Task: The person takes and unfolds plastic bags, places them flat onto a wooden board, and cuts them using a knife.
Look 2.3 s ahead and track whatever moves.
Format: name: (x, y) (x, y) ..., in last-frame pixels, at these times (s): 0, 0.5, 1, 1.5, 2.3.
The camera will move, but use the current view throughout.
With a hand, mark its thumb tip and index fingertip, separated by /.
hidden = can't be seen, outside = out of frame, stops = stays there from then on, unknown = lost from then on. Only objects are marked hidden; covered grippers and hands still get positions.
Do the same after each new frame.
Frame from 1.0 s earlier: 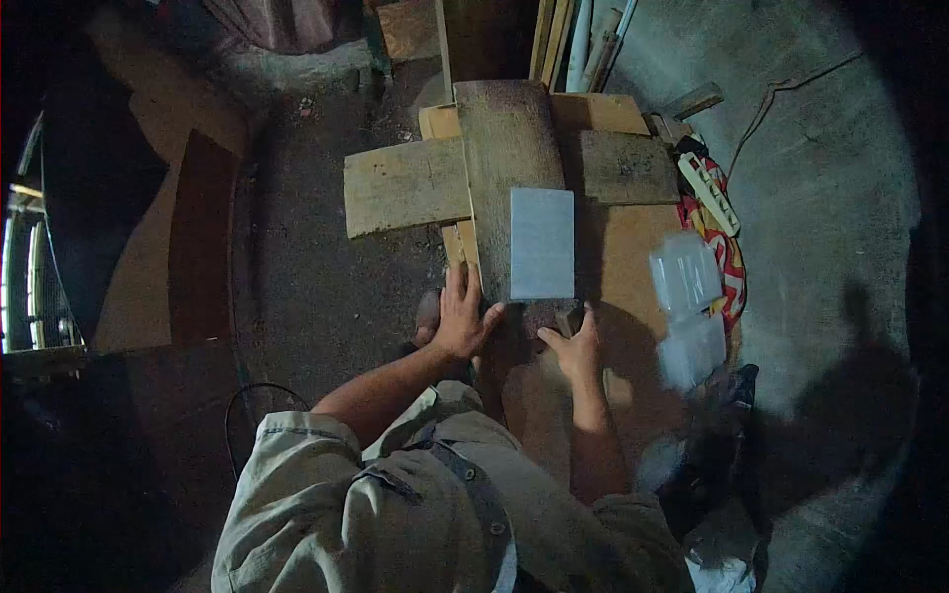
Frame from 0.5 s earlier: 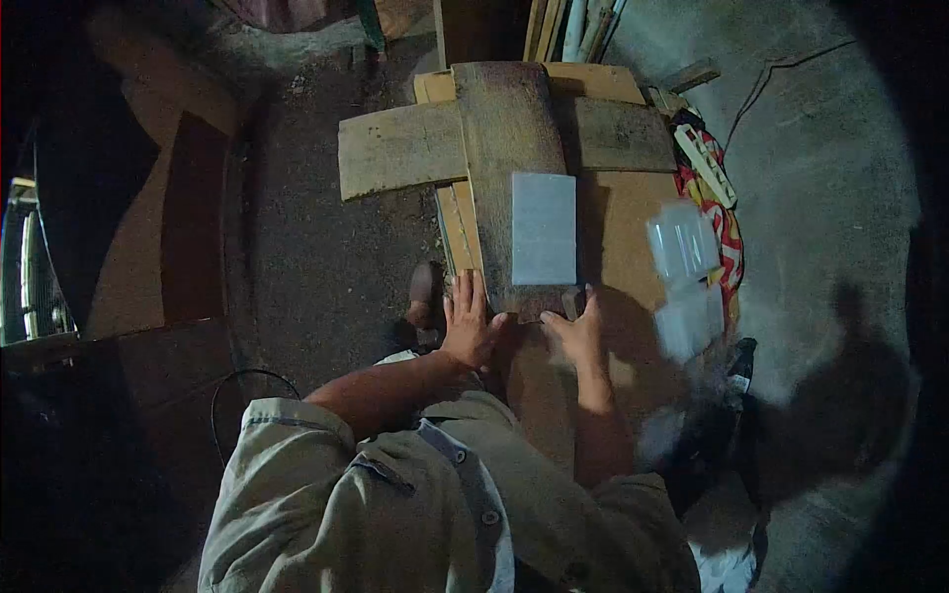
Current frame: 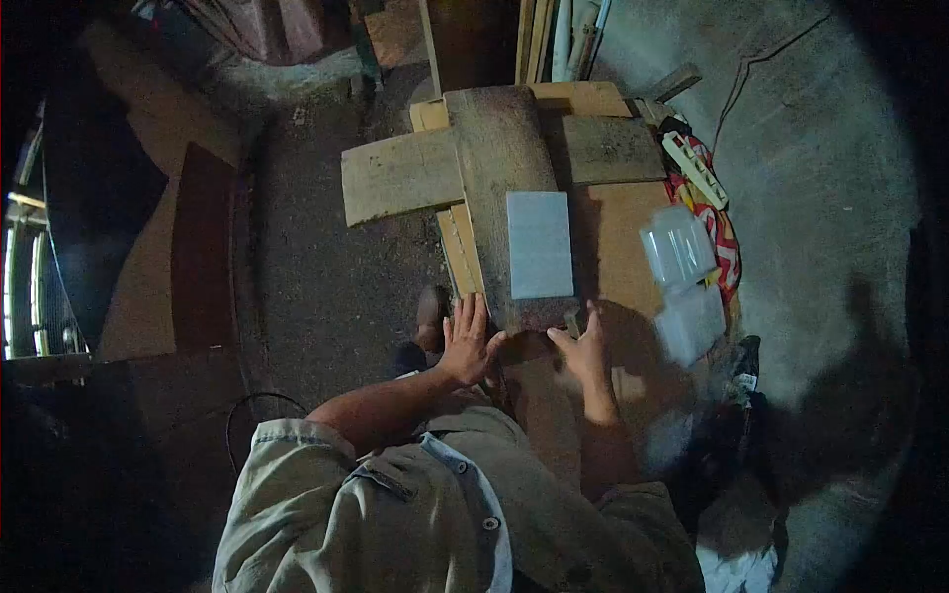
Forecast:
folded translucent plastic bag stack: (540, 245) (540, 245) (540, 245) (537, 244) (569, 250)
small dark-handled knife: (572, 323) (586, 345) hidden hidden hidden
left hand: (504, 334)/(477, 294) (494, 330)/(475, 288) (502, 332)/(481, 286) (506, 330)/(490, 282) (533, 333)/(538, 281)
right hand: (552, 330)/(592, 301) (576, 350)/(605, 332) (563, 235)/(585, 229) (553, 230)/(571, 220) (585, 244)/(589, 242)

